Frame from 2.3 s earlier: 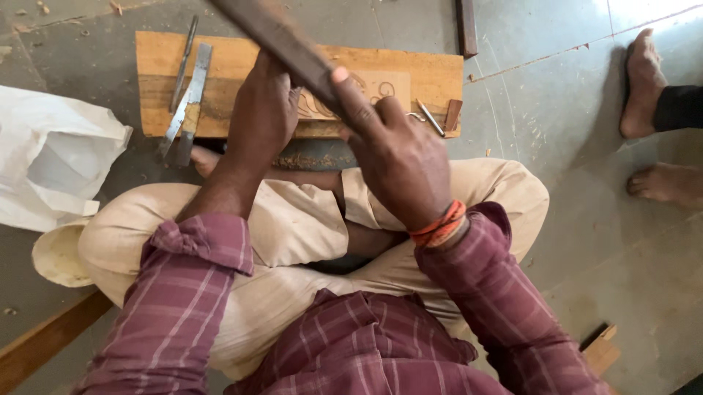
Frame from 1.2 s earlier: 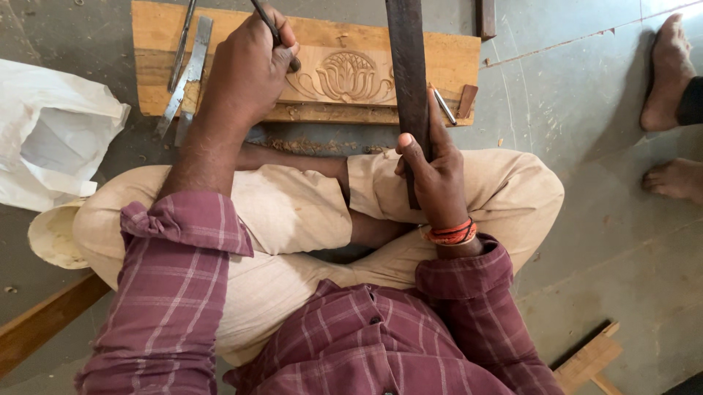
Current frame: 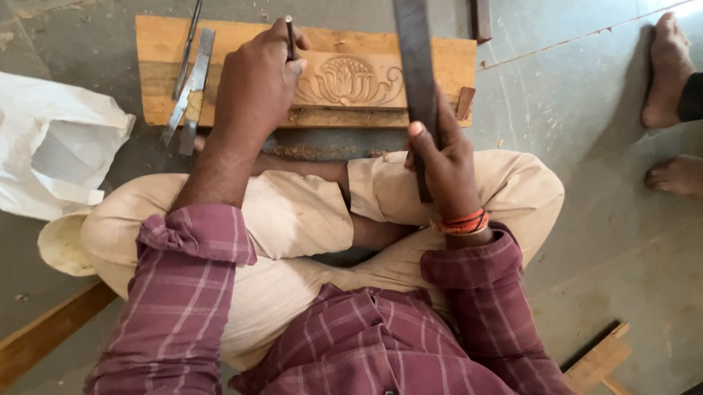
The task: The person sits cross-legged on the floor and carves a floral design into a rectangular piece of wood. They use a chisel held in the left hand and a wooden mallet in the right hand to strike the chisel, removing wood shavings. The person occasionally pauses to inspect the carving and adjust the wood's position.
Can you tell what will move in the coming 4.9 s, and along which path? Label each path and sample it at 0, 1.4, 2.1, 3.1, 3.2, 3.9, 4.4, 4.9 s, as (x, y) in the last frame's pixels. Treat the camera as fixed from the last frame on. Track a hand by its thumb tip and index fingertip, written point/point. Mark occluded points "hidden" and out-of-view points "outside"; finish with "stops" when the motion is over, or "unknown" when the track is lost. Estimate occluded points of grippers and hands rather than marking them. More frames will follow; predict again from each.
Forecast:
dark wooden mallet stick: (416, 66) (424, 76) (422, 84) (282, 31) (294, 43) (476, 68) (514, 78) (513, 87)
slim round steel gouge: (291, 41) (241, 64) (254, 63) hidden hidden (243, 30) (339, 72) (361, 74)
left hand: (303, 61)/(299, 52) (274, 73)/(263, 73) (283, 73)/(274, 69) (289, 76)/(279, 65) (288, 77)/(277, 55) (274, 54)/(275, 48) (366, 79)/(360, 73) (389, 69)/(383, 56)
right hand: (412, 128)/(432, 81) (415, 126)/(441, 83) (413, 128)/(438, 86) (335, 119)/(335, 39) (333, 119)/(341, 35) (477, 108)/(475, 75) (525, 95)/(505, 79) (525, 98)/(513, 70)

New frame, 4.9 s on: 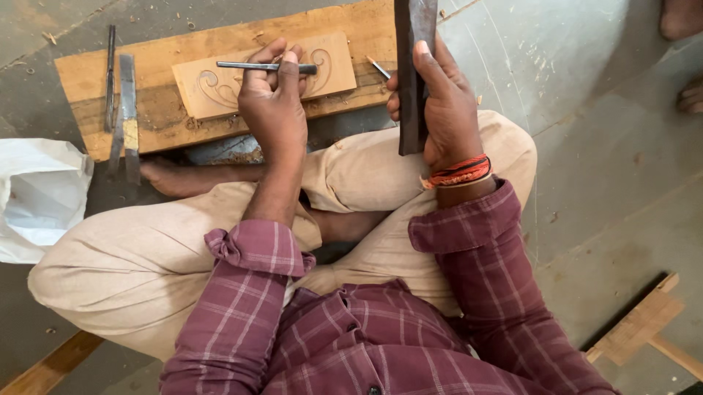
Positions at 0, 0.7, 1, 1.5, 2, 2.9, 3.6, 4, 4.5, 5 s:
dark wooden mallet stick: (415, 38) (395, 25) (213, 39) (407, 30) (421, 23) (371, 26) (415, 38) (350, 33) (381, 33) (406, 40)
slim round steel gouge: (266, 67) (283, 59) (299, 61) (323, 65) (250, 65) (298, 45) (306, 28) (313, 42) (309, 83) (304, 39)
left hand: (290, 55)/(284, 43) (303, 60)/(300, 46) (319, 69)/(307, 61) (319, 67)/(315, 62) (274, 67)/(270, 54) (300, 60)/(303, 52) (298, 48)/(305, 43) (297, 61)/(299, 53) (295, 76)/(302, 71) (298, 58)/(306, 52)
right hand: (423, 48)/(418, 20) (387, 71)/(430, 4) (342, 124)/(357, 57) (406, 65)/(418, 18) (420, 43)/(417, 11) (375, 87)/(416, 25) (397, 88)/(456, 30) (364, 89)/(394, 27) (374, 82)/(418, 20) (400, 83)/(446, 28)

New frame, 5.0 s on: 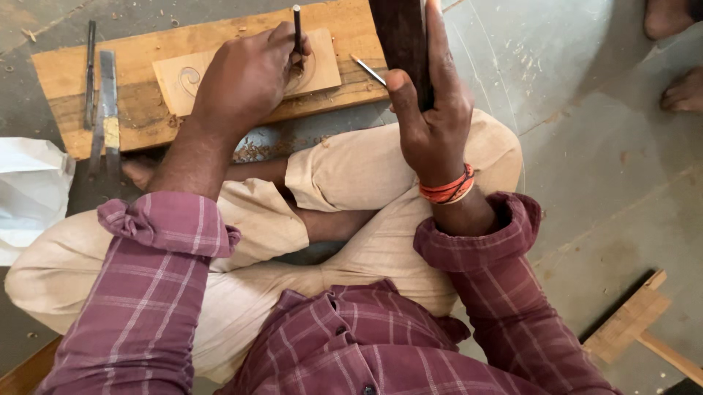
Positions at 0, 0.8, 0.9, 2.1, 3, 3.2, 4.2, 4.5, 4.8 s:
dark wooden mallet stick: (401, 33) (319, 32) (356, 30) (411, 2) (389, 18) (381, 17) (226, 46) (247, 34) (217, 67)
slim round steel gouge: (298, 33) (305, 64) (298, 66) (130, 153) (237, 83) (240, 81) (254, 77) (260, 76) (277, 106)
left hand: (291, 52)/(300, 46) (297, 69)/(295, 60) (290, 68)/(285, 59) (147, 145)/(132, 142) (258, 83)/(253, 79) (260, 80)/(255, 76) (273, 87)/(260, 75) (278, 86)/(266, 76) (279, 98)/(264, 78)
right hand: (395, 77)/(442, 20) (349, 97)/(377, 36) (359, 81)/(403, 18) (396, 59)/(395, 43) (370, 91)/(370, 83) (364, 88)/(368, 80) (296, 125)/(281, 38) (298, 114)/(302, 28) (322, 137)/(289, 72)

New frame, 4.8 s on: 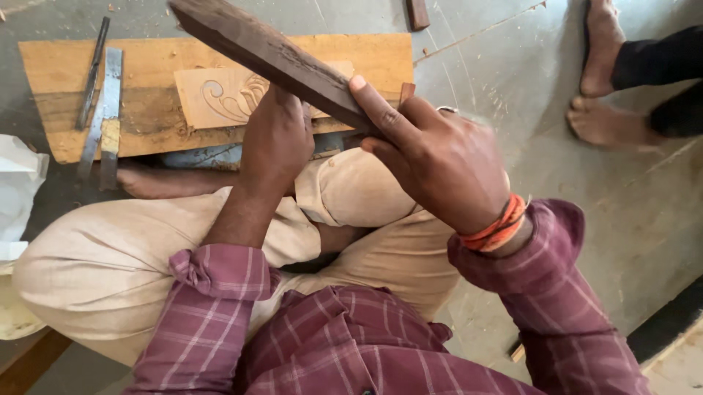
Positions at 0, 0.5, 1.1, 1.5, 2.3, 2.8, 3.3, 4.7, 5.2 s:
dark wooden mallet stick: (280, 64) (361, 57) (334, 62) (422, 69) (410, 35) (472, 22) (466, 21) (433, 8) (467, 28)
slim round steel gouge: (304, 108) (288, 65) (291, 66) (294, 67) (293, 80) (257, 75) (293, 52) (321, 62) (311, 51)
left hand: (308, 99)/(296, 76) (307, 83)/(298, 71) (304, 80)/(297, 54) (302, 89)/(298, 75) (308, 95)/(304, 86) (294, 82)/(294, 73) (326, 56)/(319, 56) (346, 69)/(346, 63) (341, 61)/(337, 57)
right hand: (374, 151)/(366, 85) (394, 145)/(429, 77) (378, 151)/(401, 82) (419, 145)/(466, 78) (413, 75)/(420, 27) (453, 61)/(444, 48) (452, 64)/(442, 45) (429, 116)/(449, 66) (452, 95)/(467, 52)

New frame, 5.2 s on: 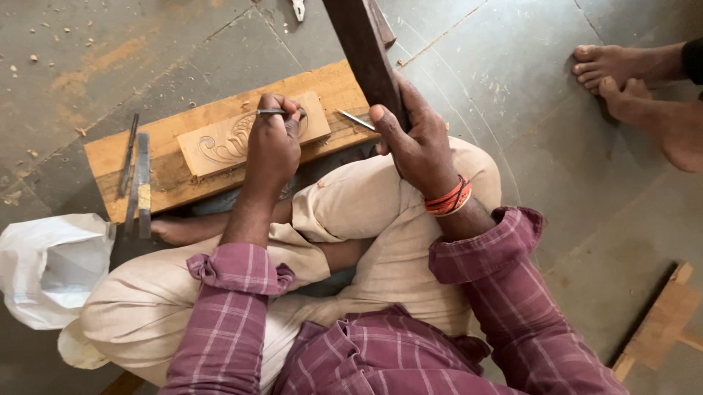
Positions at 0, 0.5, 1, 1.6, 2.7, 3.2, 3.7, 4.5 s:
dark wooden mallet stick: (366, 53) (332, 64) (331, 56) (387, 31) (376, 35) (385, 38) (388, 39) (383, 46)
slim round steel gouge: (279, 112) (285, 118) (305, 144) (84, 131) (126, 160) (165, 167) stops
flat shiny steel chisel: (133, 195) (133, 195) (133, 195) hidden hidden (129, 181) (114, 184) (64, 168)
left hand: (295, 113)/(290, 111) (296, 126)/(293, 122) (304, 134)/(300, 129) (124, 136)/(107, 126) (149, 168)/(139, 159) (124, 211)/(107, 212) (123, 214)/(117, 211) (103, 155)/(92, 148)
right hand: (372, 110)/(382, 69) (362, 145)/(390, 85) (355, 112)/(360, 77) (378, 79)/(384, 82) (375, 86)/(376, 87) (379, 86)/(380, 86) (377, 85)/(379, 89) (376, 86)/(383, 94)

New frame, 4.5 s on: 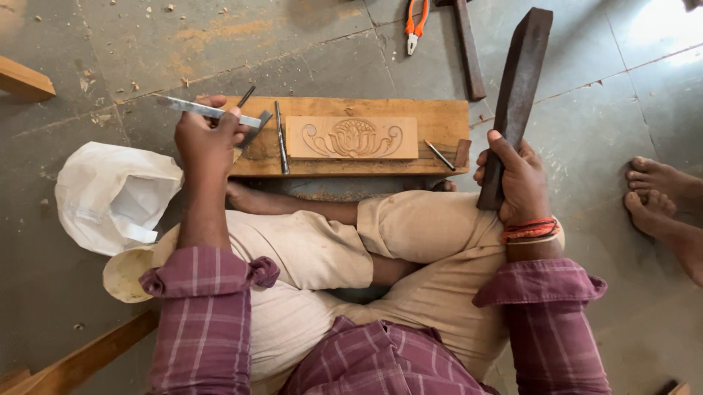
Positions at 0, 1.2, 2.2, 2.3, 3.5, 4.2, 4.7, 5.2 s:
dark wooden mallet stick: (515, 104) (519, 100) (497, 127) (496, 121) (501, 84) (423, 131) (444, 131) (438, 143)
flat shiny steel chisel: (209, 111) (260, 126) (283, 130) (305, 133) (324, 155) stops
left hand: (234, 111)/(225, 102) (265, 136)/(256, 133) (265, 109)/(268, 110) (307, 113)/(300, 114) (383, 134)/(378, 153) (381, 137)/(377, 157) stops
right hand: (497, 133)/(496, 142) (498, 134)/(494, 139) (488, 129)/(485, 132) (488, 127)/(485, 131) (492, 121)/(486, 120) (401, 203)/(408, 198) (410, 197)/(411, 196) (404, 206)/(405, 204)

